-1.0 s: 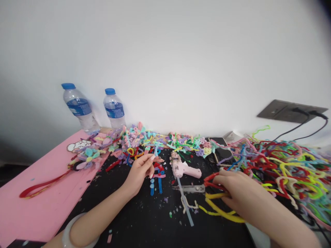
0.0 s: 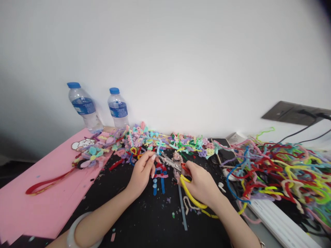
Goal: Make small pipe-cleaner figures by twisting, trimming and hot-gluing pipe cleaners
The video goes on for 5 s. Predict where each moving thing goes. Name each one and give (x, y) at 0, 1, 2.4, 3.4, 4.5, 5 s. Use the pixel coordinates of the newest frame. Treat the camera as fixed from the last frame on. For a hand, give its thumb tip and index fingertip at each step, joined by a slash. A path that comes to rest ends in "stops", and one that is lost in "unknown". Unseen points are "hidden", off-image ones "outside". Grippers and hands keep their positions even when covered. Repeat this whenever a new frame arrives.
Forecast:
red and yellow handled scissors: (179, 169) (171, 164) (194, 148) stops
pink hot glue gun: (178, 162) hidden (187, 167) (184, 176) (195, 165) (197, 160)
light blue pipe cleaner: (158, 149) (151, 145) hidden hidden hidden hidden
left hand: (155, 156)/(158, 161) (150, 152)/(153, 158) (154, 153)/(156, 157) (155, 156)/(157, 161) (156, 156)/(158, 161) (161, 169)/(160, 175)
right hand: (180, 176)/(187, 176) (168, 171)/(177, 170) (191, 174)/(186, 168) (184, 184)/(188, 188) (190, 170)/(189, 173) (191, 164)/(190, 170)

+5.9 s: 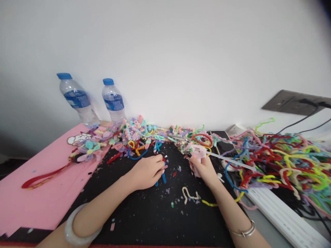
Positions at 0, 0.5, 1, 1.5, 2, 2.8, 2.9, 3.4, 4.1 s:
pink hot glue gun: (197, 152) (197, 151) (197, 151) (197, 151) (197, 151) (195, 153) (192, 155) (179, 161) (181, 159)
light blue pipe cleaner: hidden hidden hidden hidden hidden hidden hidden (146, 136) (188, 184)
red and blue pipe-cleaner figure: (164, 167) (162, 168) (163, 167) (162, 168) (162, 168) (158, 158) stops
left hand: (164, 170)/(162, 172) (162, 165)/(163, 167) (163, 167)/(163, 171) (161, 169)/(164, 171) (162, 168)/(163, 173) (142, 141)/(143, 131) (143, 142)/(143, 131) (141, 137)/(141, 133) (167, 160)/(167, 166)
right hand: (189, 156)/(188, 161) (189, 155)/(188, 160) (189, 156)/(187, 160) (190, 155)/(188, 160) (189, 155)/(187, 159) (189, 158)/(191, 164) (187, 161)/(188, 162) (186, 167)/(184, 154) (178, 171)/(175, 176)

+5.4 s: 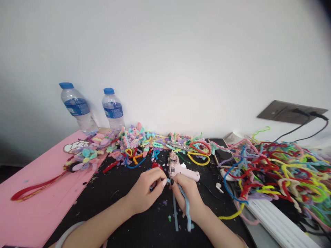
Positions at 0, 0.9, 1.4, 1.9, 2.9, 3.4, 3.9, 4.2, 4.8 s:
light blue pipe cleaner: (186, 203) (187, 207) (187, 209) (186, 208) (179, 187) (180, 189) (181, 191) (188, 206) (187, 206)

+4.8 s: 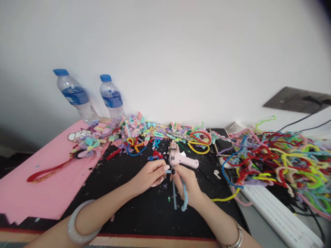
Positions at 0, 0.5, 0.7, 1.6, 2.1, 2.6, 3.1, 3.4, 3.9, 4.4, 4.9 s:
left hand: (169, 166)/(163, 176) (167, 164)/(162, 174) (168, 163)/(164, 175) (167, 164)/(166, 176) (169, 167)/(164, 178) (166, 162)/(162, 174) (168, 166)/(160, 174) (167, 162)/(164, 175) (168, 165)/(161, 176) (169, 166)/(166, 177) (169, 168)/(166, 182)

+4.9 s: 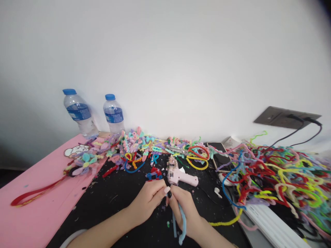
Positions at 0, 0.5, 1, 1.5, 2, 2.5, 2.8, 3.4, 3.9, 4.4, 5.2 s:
red and yellow handled scissors: (188, 152) (188, 152) (188, 152) (188, 152) (188, 152) (188, 152) (190, 153) (191, 153) (190, 160) (186, 171) (175, 181)
light blue pipe cleaner: (183, 216) (188, 203) (191, 201) (189, 192) (192, 187) (189, 183) (168, 160) (153, 150) (151, 148) (152, 147) (155, 149)
left hand: (169, 187)/(165, 203) (166, 183)/(163, 197) (167, 188)/(167, 193) (168, 190)/(162, 199) (168, 190)/(167, 196) (167, 189)/(168, 197) (161, 175)/(163, 181) (153, 163)/(156, 166) (151, 161)/(154, 162) (151, 160)/(153, 163) (154, 165)/(155, 172)
right hand: (170, 196)/(171, 207) (172, 187)/(173, 199) (170, 186)/(176, 204) (172, 186)/(178, 202) (176, 181)/(182, 196) (177, 183)/(181, 195) (202, 161)/(199, 153) (202, 162)/(201, 156) (193, 171)/(194, 167) (185, 180)/(190, 180) (177, 190)/(185, 189)

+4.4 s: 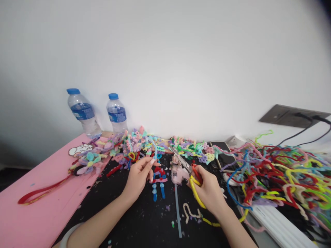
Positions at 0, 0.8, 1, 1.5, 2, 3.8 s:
red and yellow handled scissors: (191, 172) (179, 181) (179, 181) (181, 182) (199, 161) (199, 159)
light blue pipe cleaner: (155, 147) (159, 149) (161, 151) (154, 154) hidden hidden
left hand: (155, 160)/(157, 163) (158, 165)/(159, 172) (160, 167)/(160, 176) (161, 167)/(163, 174) (151, 158)/(153, 161) (160, 158)/(161, 160)
right hand: (190, 180)/(195, 180) (181, 190)/(190, 189) (180, 190)/(189, 190) (182, 189)/(190, 193) (200, 169)/(202, 165) unknown

